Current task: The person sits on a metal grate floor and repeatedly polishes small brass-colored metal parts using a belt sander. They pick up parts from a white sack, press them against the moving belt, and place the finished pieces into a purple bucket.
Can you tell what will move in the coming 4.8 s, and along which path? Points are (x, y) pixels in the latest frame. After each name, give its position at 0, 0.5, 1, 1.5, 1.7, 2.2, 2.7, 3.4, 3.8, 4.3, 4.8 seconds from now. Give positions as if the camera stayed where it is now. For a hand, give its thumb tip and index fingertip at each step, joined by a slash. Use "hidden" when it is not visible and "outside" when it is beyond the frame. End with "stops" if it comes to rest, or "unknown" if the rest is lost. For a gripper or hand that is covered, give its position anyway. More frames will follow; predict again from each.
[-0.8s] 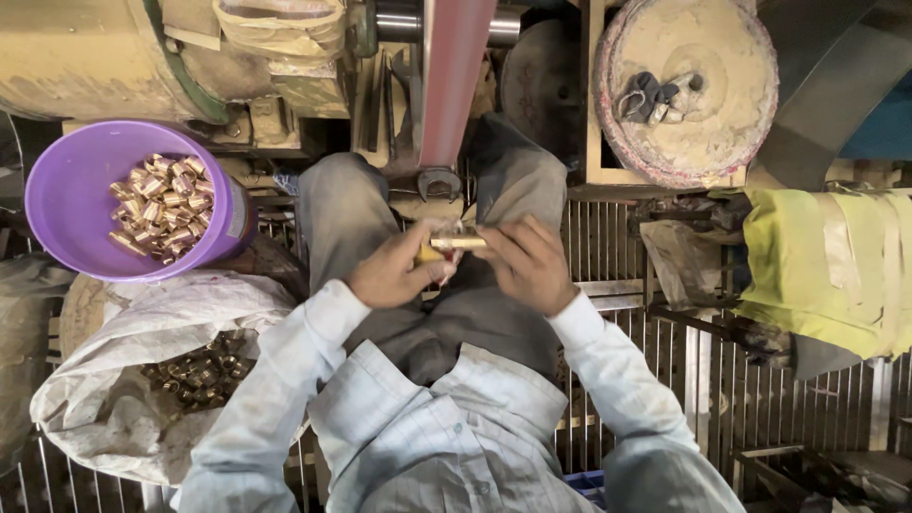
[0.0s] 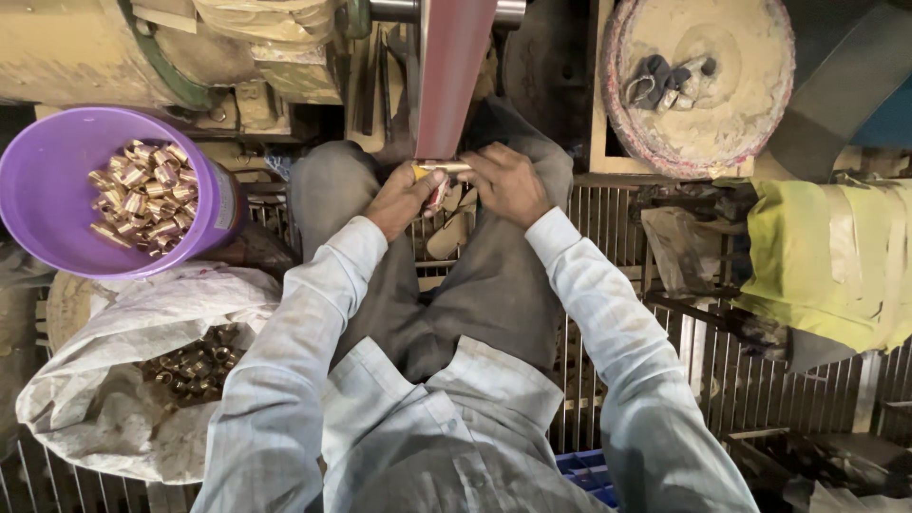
small brass fitting: (436, 167) (437, 165) (435, 169) (443, 224) (438, 228) (435, 168) (435, 167) (432, 166) (431, 194) (427, 306) (433, 215)
brass holding rod: (463, 168) (462, 168) (463, 170) (483, 228) (468, 230) (463, 170) (460, 168) (457, 167) (472, 201) (457, 318) (465, 220)
small stained rag: (437, 192) (437, 192) (438, 195) (442, 247) (440, 251) (441, 195) (440, 193) (439, 193) (438, 222) (424, 317) (434, 246)
left hand: (443, 173)/(455, 180) (444, 171)/(450, 177) (443, 173)/(452, 172) (444, 238)/(453, 216) (442, 240)/(449, 213) (444, 177)/(452, 176) (443, 172)/(453, 171) (441, 171)/(449, 170) (437, 203)/(441, 189) (434, 325)/(439, 280) (439, 227)/(442, 205)
right hand: (468, 172)/(463, 154) (461, 167)/(462, 161) (463, 157)/(469, 177) (479, 240)/(476, 216) (479, 233)/(475, 214) (473, 175)/(465, 158) (461, 174)/(463, 155) (455, 161)/(466, 169) (460, 182)/(462, 219) (466, 317)/(451, 329) (460, 228)/(463, 208)

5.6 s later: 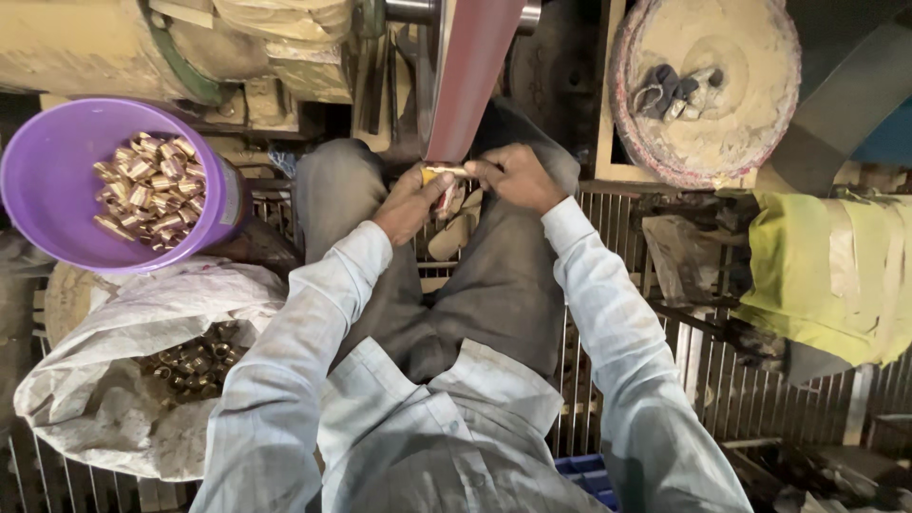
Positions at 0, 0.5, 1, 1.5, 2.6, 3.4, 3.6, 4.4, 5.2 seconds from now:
small brass fitting: (442, 170) (390, 279) (332, 310) (332, 301) hidden hidden hidden hidden hidden
brass holding rod: (466, 172) (422, 302) (369, 311) (376, 295) (383, 328) (386, 327) (387, 323) (385, 312) (429, 316)
small stained rag: (446, 198) (399, 296) (361, 320) (324, 345) hidden hidden hidden hidden (379, 427)
left hand: (450, 174)/(458, 173) (397, 293)/(400, 263) (337, 311)/(341, 309) (305, 297)/(328, 303) (77, 255)/(101, 254) (156, 343)/(120, 345) (156, 349)/(122, 347) (213, 373)/(181, 372) (392, 426)/(391, 388)
right hand: (470, 166)/(480, 182) (431, 286)/(426, 319) (370, 308)/(389, 327) (371, 285)/(392, 304) (400, 330)/(412, 349) (403, 331)/(412, 349) (396, 324)/(407, 341) (394, 314)/(402, 330) (417, 336)/(407, 311)

